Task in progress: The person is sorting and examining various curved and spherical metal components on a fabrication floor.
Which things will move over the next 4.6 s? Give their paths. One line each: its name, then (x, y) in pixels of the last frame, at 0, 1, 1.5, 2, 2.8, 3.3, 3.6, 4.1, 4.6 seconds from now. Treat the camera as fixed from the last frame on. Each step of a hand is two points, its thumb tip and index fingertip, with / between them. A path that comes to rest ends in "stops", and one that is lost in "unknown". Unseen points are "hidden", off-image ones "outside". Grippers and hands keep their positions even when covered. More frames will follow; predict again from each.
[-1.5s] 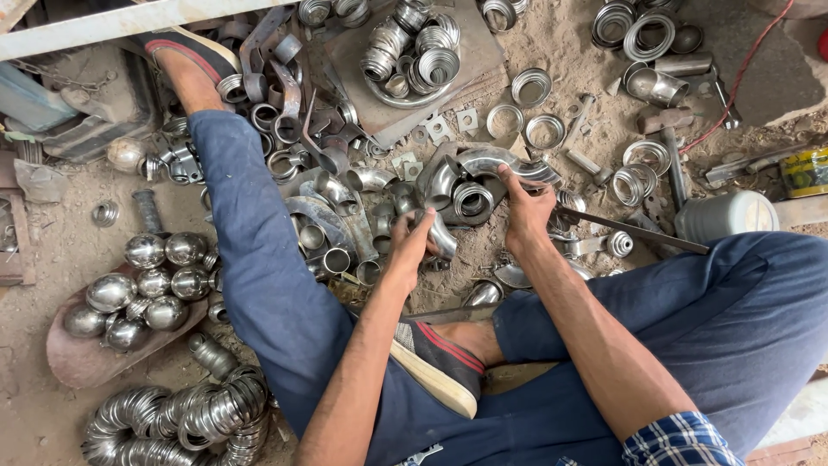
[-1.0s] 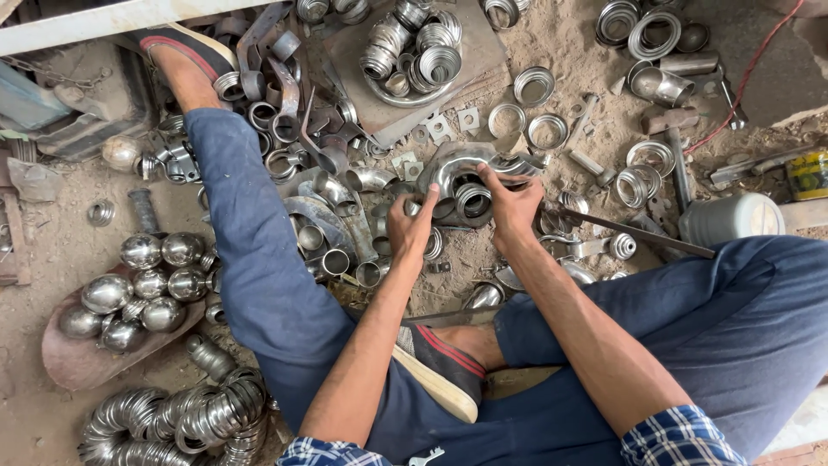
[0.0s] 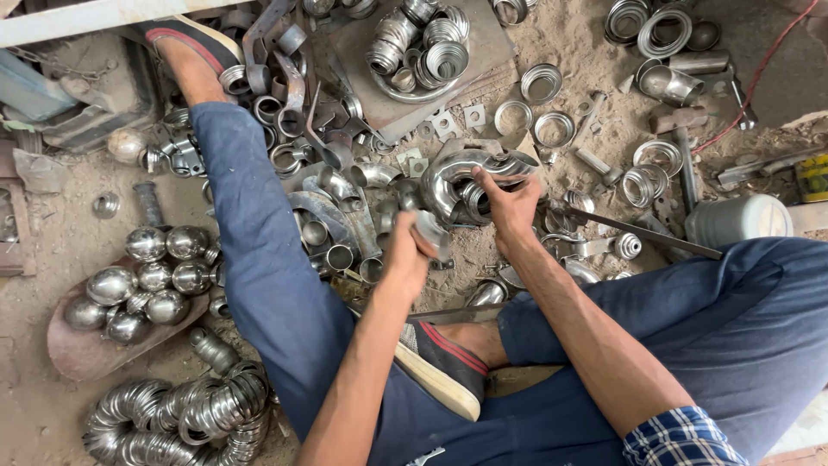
steel pipe elbow: (512, 166) (515, 164) (516, 164) (515, 165) (546, 158) (570, 157) (572, 144) (558, 148) (551, 145)
steel pipe elbow: (463, 162) (466, 161) (466, 161) (466, 161) (488, 140) (518, 132) (509, 122) (492, 130) (483, 131)
steel pipe elbow: (439, 194) (435, 192) (435, 190) (432, 188) (473, 196) (502, 200) (502, 200) (488, 203) (482, 204)
steel pipe elbow: (431, 236) (454, 227) (454, 225) (454, 223) (465, 255) (467, 245) (466, 242) (481, 247) (479, 249)
left hand: (414, 210)/(425, 213) (446, 217)/(419, 196) (443, 215)/(426, 197) (429, 195)/(418, 196) (449, 214)/(452, 195) (441, 205)/(470, 217) (469, 215)/(477, 207) (480, 223)/(486, 216) (463, 217)/(486, 214)
right hand: (478, 172)/(497, 164) (482, 169)/(499, 167) (481, 169)/(495, 165) (479, 172)/(492, 169) (510, 154)/(522, 153) (533, 148)/(557, 156) (530, 137)/(558, 137) (513, 145)/(544, 139) (503, 147)/(538, 131)

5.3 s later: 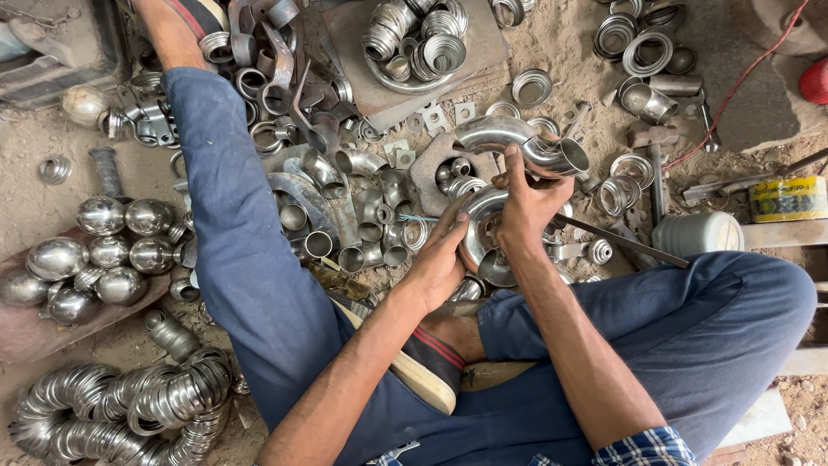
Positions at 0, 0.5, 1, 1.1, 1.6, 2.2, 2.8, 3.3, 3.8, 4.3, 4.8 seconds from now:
steel pipe elbow: (560, 155) (555, 157) (584, 173) (576, 189) (548, 195) (529, 209) (524, 211) (522, 207) (521, 204) (526, 192) (518, 175)
steel pipe elbow: (492, 132) (491, 133) (529, 146) (521, 159) (494, 168) (492, 171) (493, 168) (489, 165) (488, 162) (459, 162) (459, 162)
steel pipe elbow: (481, 203) (479, 204) (455, 177) (447, 174) (442, 172) (443, 171) (439, 169) (436, 164) (434, 162) (430, 178) (465, 182)
steel pipe elbow: (471, 249) (467, 247) (451, 228) (448, 226) (445, 220) (445, 219) (446, 220) (443, 216) (442, 214) (439, 219) (452, 229)
left hand: (461, 215)/(470, 194) (460, 214)/(467, 198) (434, 201)/(440, 186) (428, 197)/(429, 182) (425, 194)/(427, 178) (427, 195)/(423, 179) (424, 196)/(422, 178) (420, 193)/(416, 175) (420, 193)/(416, 175) (418, 197)/(415, 181) (442, 199)/(438, 179)
right hand: (514, 150)/(547, 143) (508, 150)/(540, 142) (547, 163)/(571, 162) (542, 176)/(551, 178) (513, 185)/(511, 194) (502, 195)/(501, 198) (496, 194)/(493, 197) (495, 190)/(491, 194) (496, 189)/(489, 190) (500, 186)/(498, 191) (489, 194)/(508, 172)

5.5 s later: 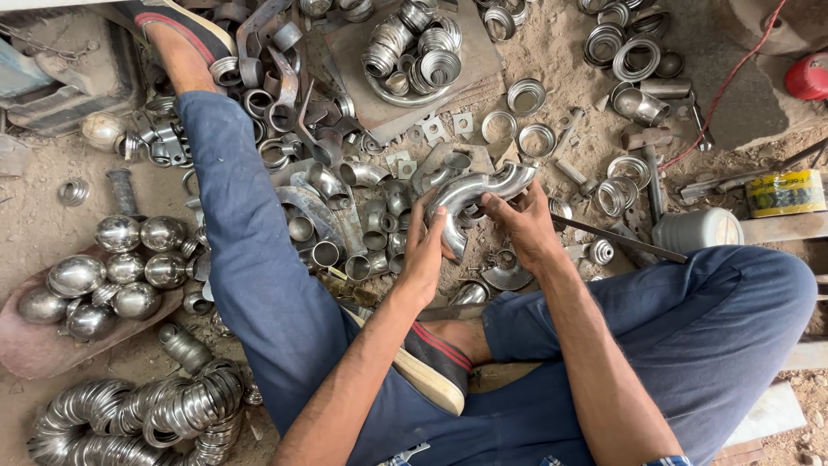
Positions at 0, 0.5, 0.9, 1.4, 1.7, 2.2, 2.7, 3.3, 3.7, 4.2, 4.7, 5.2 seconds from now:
steel pipe elbow: (512, 181) (514, 180) (510, 182) (513, 182) (510, 183) (467, 205) (491, 166) (469, 155) (464, 154) (468, 158) stops
steel pipe elbow: (462, 190) (463, 190) (461, 190) (463, 190) (460, 195) (417, 214) (410, 209) (405, 211) (404, 211) (411, 204) stops
steel pipe elbow: (452, 238) (452, 238) (450, 238) (452, 238) (452, 243) (402, 254) (402, 250) (403, 250) (402, 250) (417, 249) (427, 249) (428, 249)
left hand: (442, 209)/(438, 192) (442, 210)/(439, 192) (440, 210)/(437, 192) (440, 210)/(435, 192) (438, 215)/(433, 197) (394, 226)/(397, 214) (389, 225)/(396, 222) (383, 226)/(388, 221) (385, 225)/(387, 222) (401, 224)/(392, 211) stops
right hand: (486, 197)/(501, 176) (487, 195)/(505, 176) (482, 198)/(497, 173) (485, 198)/(503, 177) (484, 198)/(499, 178) (438, 216)/(452, 210) (487, 193)/(502, 166) (478, 164)/(481, 135) (471, 153)/(483, 136) (469, 167)/(491, 143) stops

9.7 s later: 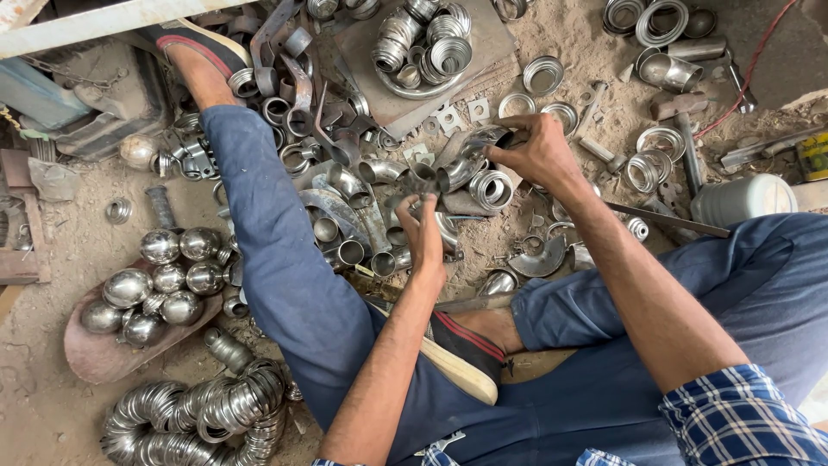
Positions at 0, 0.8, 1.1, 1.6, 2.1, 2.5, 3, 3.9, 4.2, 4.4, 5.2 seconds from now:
steel pipe elbow: (444, 233) (437, 226) (433, 217) (428, 214) (402, 219) (403, 216) (389, 210) (418, 224) (429, 253) (434, 255) (389, 198)
left hand: (433, 202)/(416, 197) (416, 208)/(428, 207) (433, 201)/(424, 197) (424, 199)/(417, 195) (388, 202)/(390, 203) (403, 207)/(393, 202) (400, 195)/(384, 204) (411, 207)/(413, 211) (425, 225)/(423, 225) (415, 223)/(440, 229) (386, 210)/(381, 212)

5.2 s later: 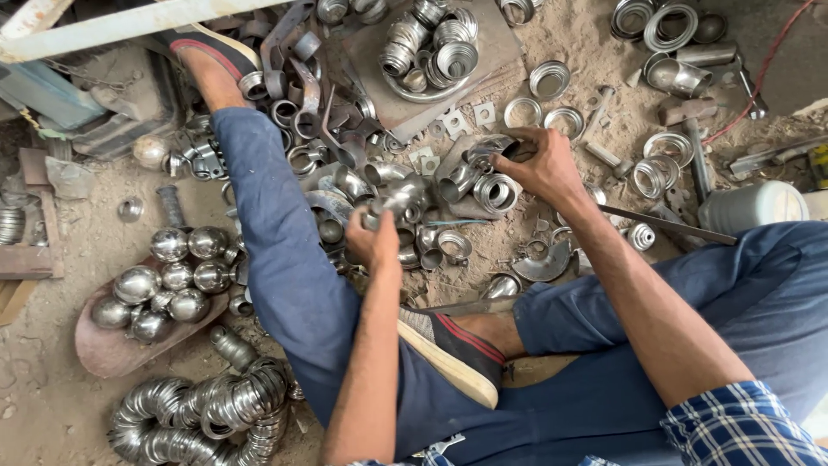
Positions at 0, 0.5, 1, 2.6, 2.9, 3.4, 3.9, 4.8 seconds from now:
steel pipe elbow: (486, 153) (487, 149) (488, 150) (502, 146) (495, 144) (482, 141) (479, 146) (475, 151)
steel pipe elbow: (392, 202) (383, 199) (385, 198) hidden (382, 183) (426, 210) (427, 210) (432, 206)
left hand: (390, 214)/(384, 215) (379, 214)/(357, 220) (378, 203)/(362, 215) unknown
right hand: (497, 162)/(508, 132) (495, 160)/(507, 132) (496, 160)/(507, 133) (494, 158)/(508, 127) (478, 155)/(499, 124) (489, 151)/(501, 122) (486, 155)/(500, 126) (486, 158)/(494, 127)

